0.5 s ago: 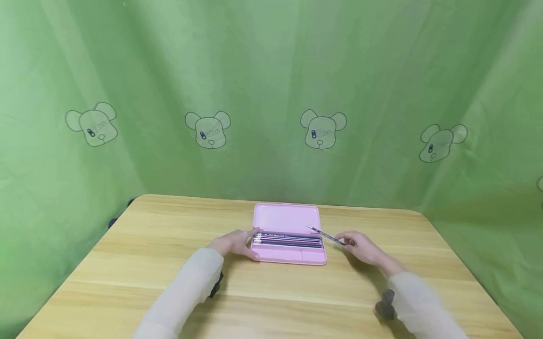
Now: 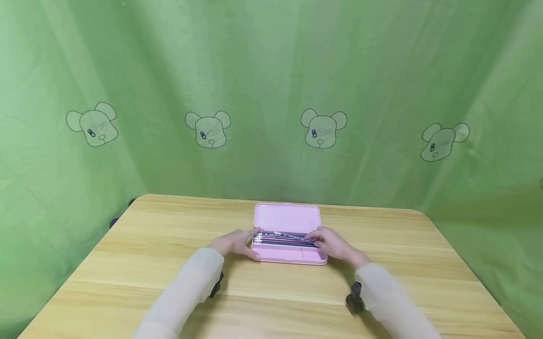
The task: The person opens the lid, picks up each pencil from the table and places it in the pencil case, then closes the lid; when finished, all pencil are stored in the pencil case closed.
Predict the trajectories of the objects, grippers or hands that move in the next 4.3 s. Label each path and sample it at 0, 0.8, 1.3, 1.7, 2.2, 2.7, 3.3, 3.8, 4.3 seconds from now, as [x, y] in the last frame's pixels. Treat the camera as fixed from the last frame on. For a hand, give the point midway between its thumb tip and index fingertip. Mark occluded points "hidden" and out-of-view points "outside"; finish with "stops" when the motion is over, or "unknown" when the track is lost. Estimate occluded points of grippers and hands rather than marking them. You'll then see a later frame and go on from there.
left hand: [274, 241] [274, 241] [274, 243] [272, 242] [271, 242] [271, 242] [271, 242] [270, 230] unknown
right hand: [323, 239] [303, 236] [304, 236] [307, 232] [332, 219] [333, 217] [339, 218] [337, 235] unknown

